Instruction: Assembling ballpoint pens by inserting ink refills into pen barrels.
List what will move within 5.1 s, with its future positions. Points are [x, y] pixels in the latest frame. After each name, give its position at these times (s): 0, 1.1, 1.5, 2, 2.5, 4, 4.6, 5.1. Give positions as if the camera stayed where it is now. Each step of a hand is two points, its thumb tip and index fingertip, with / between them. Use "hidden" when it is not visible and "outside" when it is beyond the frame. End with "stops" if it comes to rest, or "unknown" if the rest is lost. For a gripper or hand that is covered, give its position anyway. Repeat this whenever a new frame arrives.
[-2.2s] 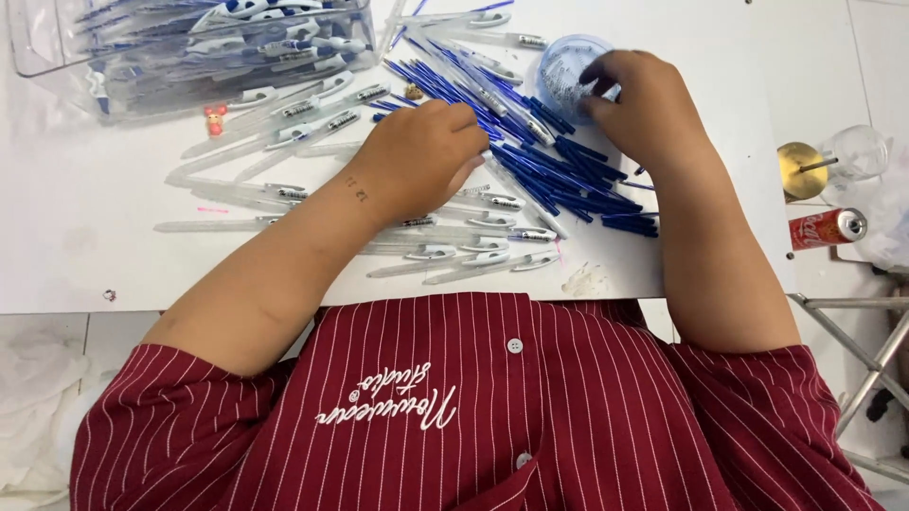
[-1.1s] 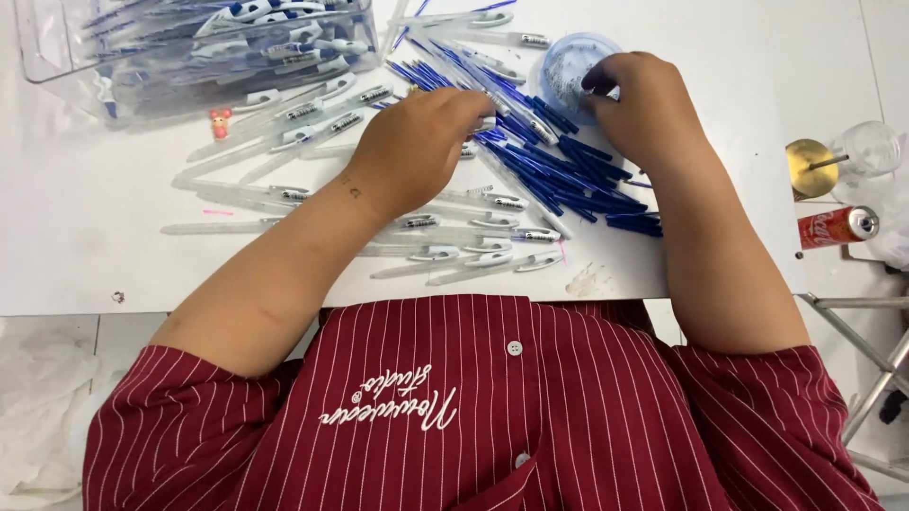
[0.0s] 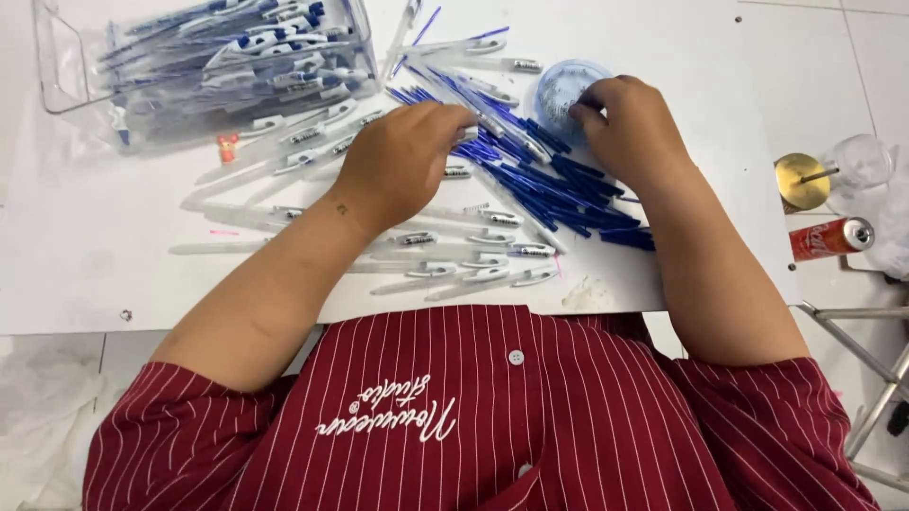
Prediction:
clear pen barrel with white clip: [463, 133] [457, 135] [460, 134] [464, 138] [464, 140] [467, 143] [486, 147] [489, 156]
left hand: [454, 136]/[470, 122] [441, 136]/[460, 121] [444, 136]/[462, 120] [448, 138]/[464, 126] [453, 139]/[465, 127] [460, 140]/[472, 129] [481, 157]/[495, 133] [490, 166]/[489, 152]
right hand: [581, 112]/[582, 108] [593, 89]/[597, 99] [589, 101]/[590, 97] [586, 114]/[580, 103] [576, 122]/[581, 99] [573, 112]/[585, 104] [516, 147]/[509, 128] [512, 150]/[508, 140]

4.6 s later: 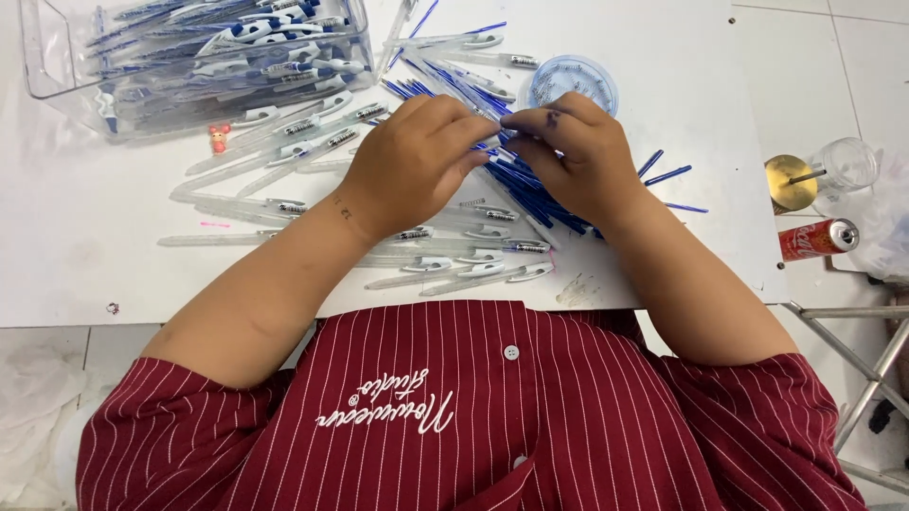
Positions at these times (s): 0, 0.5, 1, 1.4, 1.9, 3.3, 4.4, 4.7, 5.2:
clear pen barrel with white clip: [486, 142] [489, 150] [494, 159] [497, 161] [477, 133] [403, 89] [450, 75] [459, 90] [445, 113]
left hand: [481, 151]/[495, 128] [490, 160]/[489, 146] [490, 168]/[500, 152] [493, 170]/[505, 151] [470, 136]/[481, 125] [388, 60]/[418, 34] [440, 93]/[449, 66] [449, 107]/[461, 83] [427, 134]/[443, 101]
right hand: [515, 142]/[509, 123] [511, 145]/[507, 135] [511, 156]/[514, 142] [508, 161]/[505, 134] [608, 107]/[613, 97] [558, 111]/[557, 95] [482, 165]/[468, 135] [484, 164]/[474, 150] [488, 164]/[478, 152]

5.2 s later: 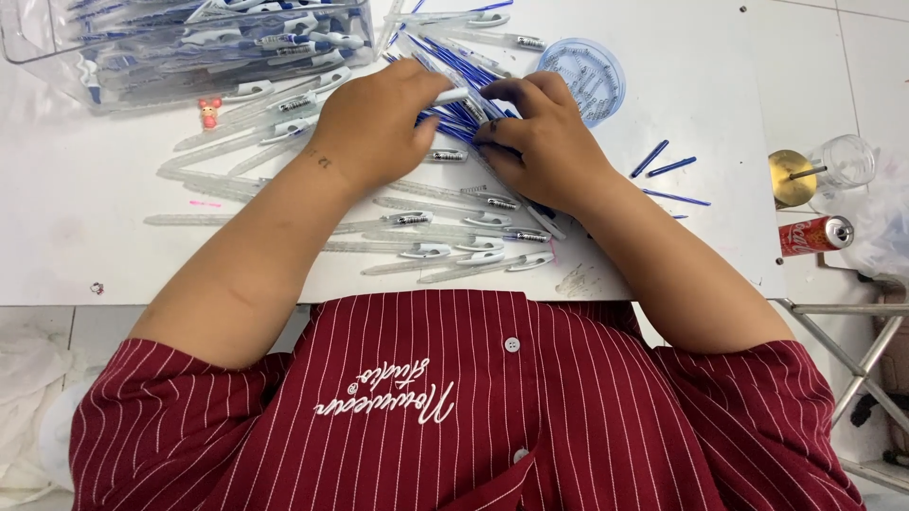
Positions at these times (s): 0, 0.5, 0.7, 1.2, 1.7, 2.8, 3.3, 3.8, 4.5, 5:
clear pen barrel with white clip: [447, 97] [451, 108] [454, 105] [455, 74] [457, 73] [455, 75] [462, 86] [468, 96] [457, 81] [483, 120]
thin blue ink refill: hidden hidden hidden [541, 64] [553, 52] [542, 63] [548, 68] [513, 85] hidden hidden
thin blue ink refill: [673, 196] [673, 196] [673, 196] [673, 196] [673, 196] [673, 196] [673, 196] [673, 196] [673, 196] [626, 196]
left hand: [428, 118]/[446, 84] [426, 119]/[445, 108] [431, 116]/[448, 101] [448, 86]/[462, 59] [442, 86]/[465, 63] [442, 85]/[460, 58] [443, 94]/[467, 72] [458, 105]/[479, 81] [451, 94]/[468, 65] [476, 122]/[493, 99]
right hand: [490, 151]/[480, 139] [487, 148]/[484, 139] [493, 130]/[492, 121] [614, 47]/[609, 43] [637, 40]/[628, 36] [623, 46]/[614, 45] [626, 46]/[616, 47] [550, 77]/[549, 68] [647, 167]/[656, 133] [653, 206]/[647, 186]

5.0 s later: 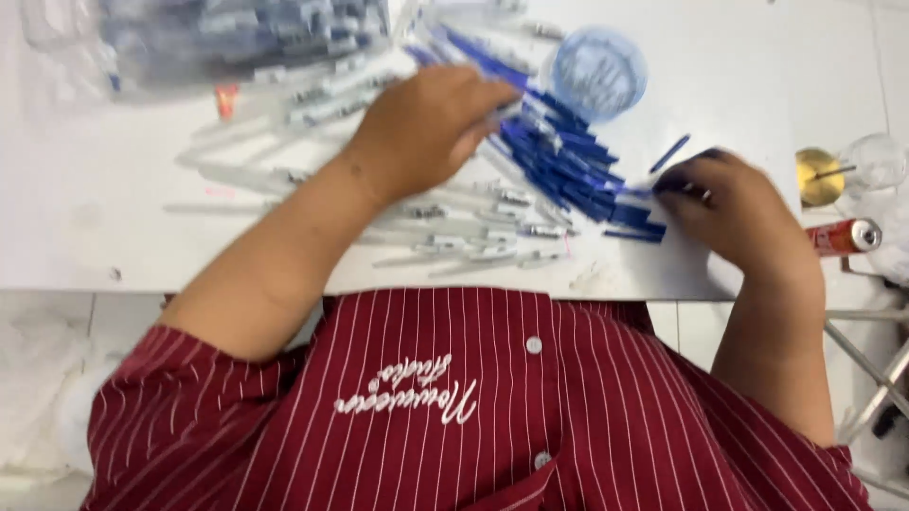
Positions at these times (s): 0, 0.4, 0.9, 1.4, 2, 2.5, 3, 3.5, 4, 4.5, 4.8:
clear pen barrel with white clip: [500, 111] [503, 113] [514, 130] [506, 133] [498, 144] [497, 135] [501, 96] [492, 97] [489, 92] [489, 96] [492, 85]
dark blue pen plunger: hidden hidden hidden hidden hidden hidden [535, 79] [520, 94] [522, 82] [518, 87] [515, 76]
thin blue ink refill: [646, 190] [613, 174] [579, 167] hidden hidden hidden hidden hidden hidden hidden hidden
left hand: [493, 112]/[510, 89] [500, 128]/[518, 108] [501, 130]/[522, 106] [495, 160]/[518, 125] [485, 146]/[504, 125] [494, 145]/[502, 123] [500, 110]/[523, 93] [486, 100]/[511, 73] stops
right hand: [672, 201]/[667, 180] [622, 190]/[614, 170] [586, 184]/[587, 154] [580, 183]/[573, 157] [591, 157]/[588, 143] [597, 155]/[597, 143] [547, 100]/[549, 79] [519, 108]/[518, 91] [526, 104]/[524, 92] [526, 102]/[526, 89] [520, 104]/[519, 93]

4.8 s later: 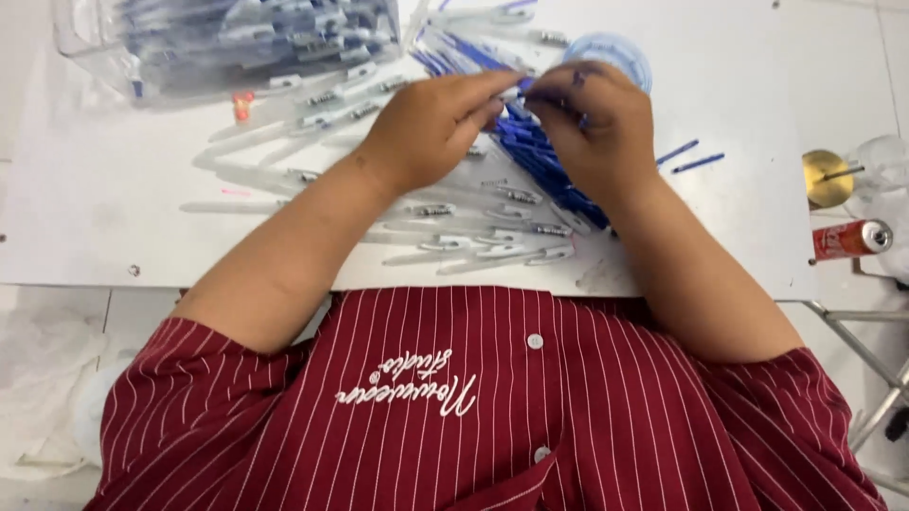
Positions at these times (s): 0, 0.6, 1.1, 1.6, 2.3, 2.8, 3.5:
clear pen barrel with white clip: [504, 95] [503, 125] [506, 111] [518, 101] hidden hidden hidden
dark blue pen plunger: [527, 87] [535, 119] hidden hidden hidden hidden hidden
left hand: [495, 114]/[523, 81] [499, 132]/[497, 121] [505, 130]/[507, 119] [499, 110]/[512, 84] [449, 55]/[437, 28] unknown
right hand: [532, 113]/[531, 103] [524, 131]/[529, 105] [532, 115]/[544, 117] [551, 82]/[552, 98] [595, 48]/[604, 67] [629, 29]/[625, 23] [596, 105]/[603, 96]

